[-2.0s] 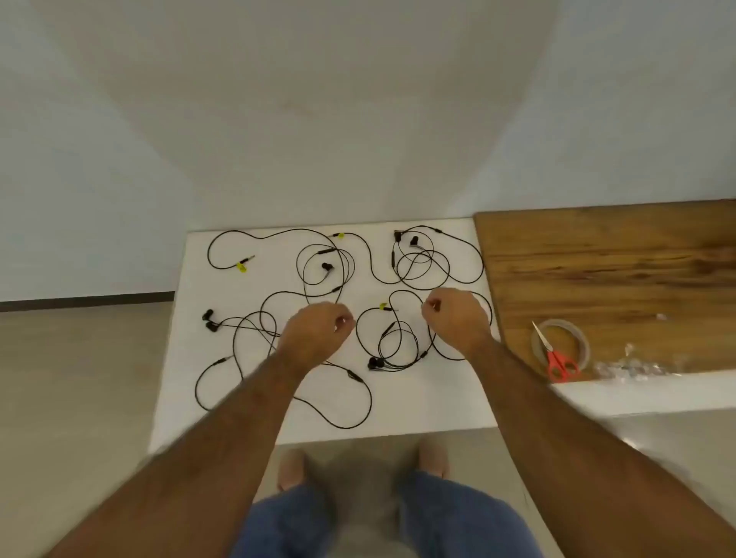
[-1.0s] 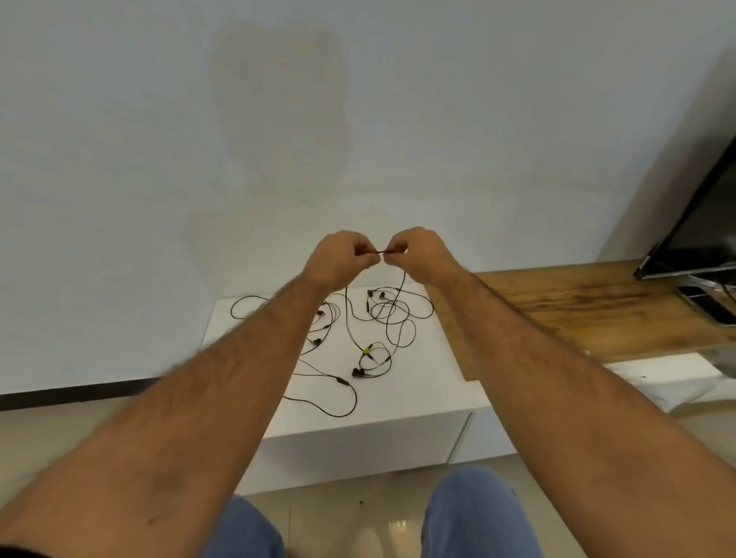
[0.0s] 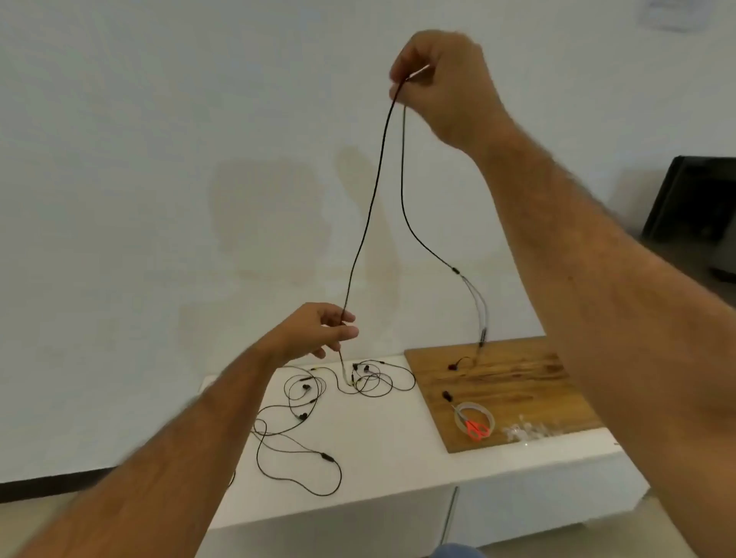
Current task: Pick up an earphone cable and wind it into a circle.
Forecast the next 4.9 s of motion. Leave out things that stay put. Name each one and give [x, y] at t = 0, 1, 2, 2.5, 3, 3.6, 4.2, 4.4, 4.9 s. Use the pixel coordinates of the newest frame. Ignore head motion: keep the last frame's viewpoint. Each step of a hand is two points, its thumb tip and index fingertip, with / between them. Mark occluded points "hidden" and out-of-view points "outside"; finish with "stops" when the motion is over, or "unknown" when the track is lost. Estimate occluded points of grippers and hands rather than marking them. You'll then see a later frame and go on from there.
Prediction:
black earphone cable: [397, 173] [355, 296] [437, 287] [443, 296] [432, 299] [423, 307] [421, 306] [422, 307] [417, 323]
left hand: [353, 326]/[353, 324] [365, 221]/[372, 231] [378, 237]/[389, 253] [366, 257]/[373, 280] [366, 273]/[372, 297] [359, 274]/[376, 297] [371, 309]/[396, 330] [380, 306]/[408, 329] [392, 314]/[403, 340]
right hand: [395, 90]/[395, 85] [376, 246]/[355, 229] [413, 242]/[403, 215] [430, 229]/[424, 230] [408, 239]/[408, 246] [388, 269]/[386, 269] [402, 239]/[401, 241] [401, 238]/[398, 241] [396, 256]/[392, 259]

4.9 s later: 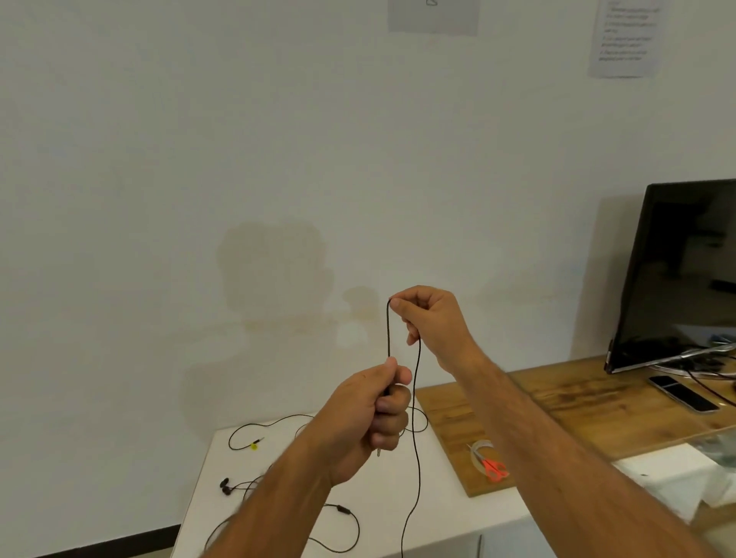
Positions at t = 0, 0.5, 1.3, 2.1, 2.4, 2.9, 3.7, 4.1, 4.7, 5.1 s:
black earphone cable: [416, 366] [352, 397] [371, 401] [341, 416] [357, 426] [375, 397] [357, 417] [372, 407] [356, 396] [341, 421]
left hand: [392, 359]/[404, 384] [357, 327]/[377, 326] [359, 386]/[376, 421] [337, 346]/[358, 353] [352, 375]/[365, 394] [377, 370]/[381, 402] [352, 373]/[365, 396] [375, 379]/[381, 412] [348, 349]/[364, 363] [332, 352]/[352, 364]
right hand: [393, 302]/[389, 304] [350, 410]/[348, 425] [375, 395]/[373, 399] [356, 460]/[342, 462] [368, 426]/[361, 434] [376, 381]/[375, 382] [367, 428]/[360, 437] [377, 390]/[374, 390] [362, 424]/[355, 435] [358, 458]/[346, 458]

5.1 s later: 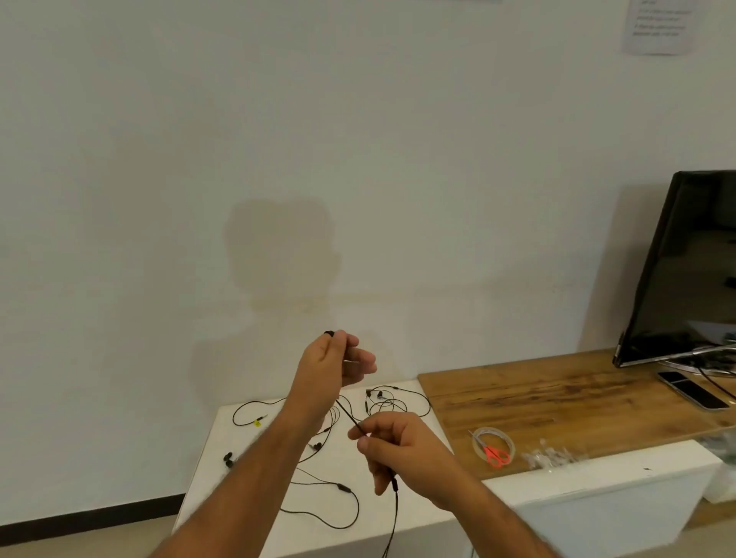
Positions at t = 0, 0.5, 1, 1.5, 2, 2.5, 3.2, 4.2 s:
black earphone cable: [345, 403] [373, 405] [382, 373] [355, 385] [388, 417] [376, 387] [371, 357] [355, 371]
left hand: [338, 332]/[358, 346] [380, 367]/[388, 407] [385, 344]/[391, 370] [347, 329]/[375, 338] [378, 381]/[380, 413] [380, 361]/[383, 395] [371, 334]/[389, 353] [354, 330]/[372, 340]
right hand: [361, 440]/[349, 439] [386, 389]/[386, 389] [384, 374]/[376, 390] [362, 442]/[348, 450] [378, 417]/[369, 426] [388, 367]/[383, 361] [367, 359]/[357, 371] [359, 402]/[352, 409]

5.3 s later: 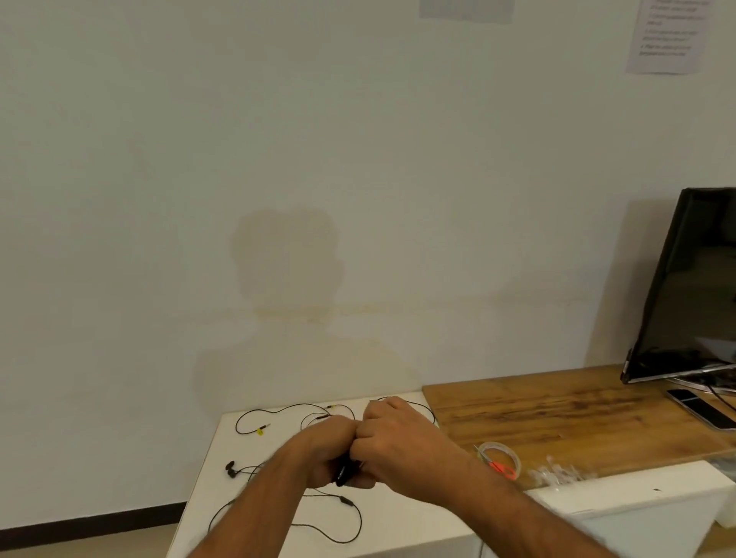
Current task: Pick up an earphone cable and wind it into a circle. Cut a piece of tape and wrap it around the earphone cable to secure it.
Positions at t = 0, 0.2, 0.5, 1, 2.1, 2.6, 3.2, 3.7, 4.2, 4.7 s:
black earphone cable: [346, 469] [347, 478] [358, 487] [363, 501] [391, 491] [407, 490] [409, 496] stops
left hand: [365, 450]/[378, 456] [376, 441]/[385, 463] [360, 398]/[390, 489] [370, 411]/[384, 493] [386, 459]/[391, 476] [397, 466]/[404, 477] [405, 472]/[405, 475] [405, 474]/[404, 477] [405, 475]/[403, 474] [407, 470]/[406, 463]
right hand: [369, 469]/[367, 470] [365, 469]/[363, 466] [357, 472]/[352, 465] [366, 476]/[364, 481] [396, 455]/[389, 464] [408, 470]/[405, 461] [413, 473]/[408, 468] [432, 467]/[426, 464] [428, 474]/[426, 474] [430, 472]/[426, 470]

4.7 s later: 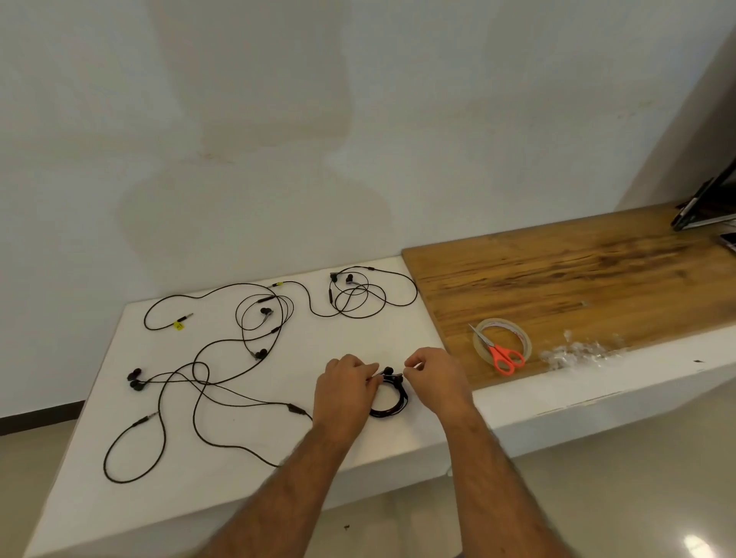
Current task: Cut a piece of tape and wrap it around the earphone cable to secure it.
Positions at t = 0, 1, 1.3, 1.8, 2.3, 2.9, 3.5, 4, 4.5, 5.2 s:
orange-handled scissors: [498, 352] [498, 352] [497, 351] [491, 351] [470, 352] [483, 354] [469, 405] [463, 397] [464, 398] [472, 391]
left hand: [379, 369]/[378, 356] [460, 345]/[464, 338] [467, 343]/[469, 327] [461, 339]/[468, 345] [421, 358]/[432, 361] [424, 374]/[427, 382] [438, 381]/[440, 382] [433, 383]/[438, 385] [431, 375]/[440, 383] [425, 363]/[428, 370]
right hand: [411, 366]/[405, 363] [507, 356]/[508, 340] [501, 360]/[504, 346] [498, 358]/[502, 354] [473, 357]/[485, 362] [486, 366]/[482, 355] [469, 406]/[458, 415] [462, 402]/[456, 405] [469, 404]/[464, 396] [477, 403]/[477, 389]

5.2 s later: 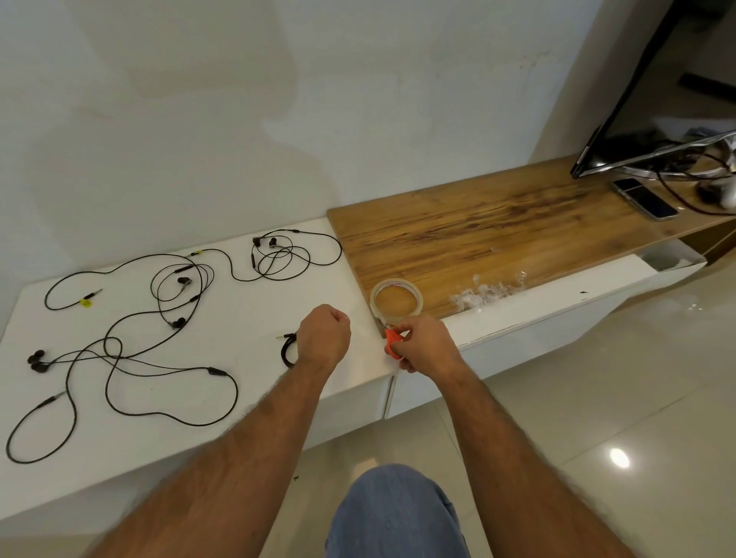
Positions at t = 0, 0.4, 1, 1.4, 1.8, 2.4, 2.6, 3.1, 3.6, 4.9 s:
black earphone cable: [289, 349] [289, 349] [289, 349] [289, 349] [289, 349] [289, 349] [289, 349] [289, 349] [305, 348] [284, 345]
orange-handled scissors: [391, 337] [401, 320] [400, 309] [415, 308] stops
piece of clear tape: hidden hidden hidden [320, 321] [258, 326] [266, 339] [280, 335] [309, 325] [307, 324] hidden
left hand: [339, 314]/[344, 321] [341, 314]/[344, 318] [337, 314]/[339, 318] [311, 315]/[315, 319] [246, 319]/[249, 333] [253, 331]/[255, 344] [265, 331]/[272, 340] [282, 311]/[295, 314] [293, 340]/[286, 323] [273, 329]/[269, 333]
right hand: [389, 345]/[391, 333] [404, 318]/[409, 317] [408, 305]/[410, 304] [342, 298]/[336, 293] [272, 327]/[272, 312] [275, 334]/[277, 336] [291, 329]/[292, 332] [314, 306]/[314, 313] [320, 315]/[316, 321] [300, 339]/[294, 341]

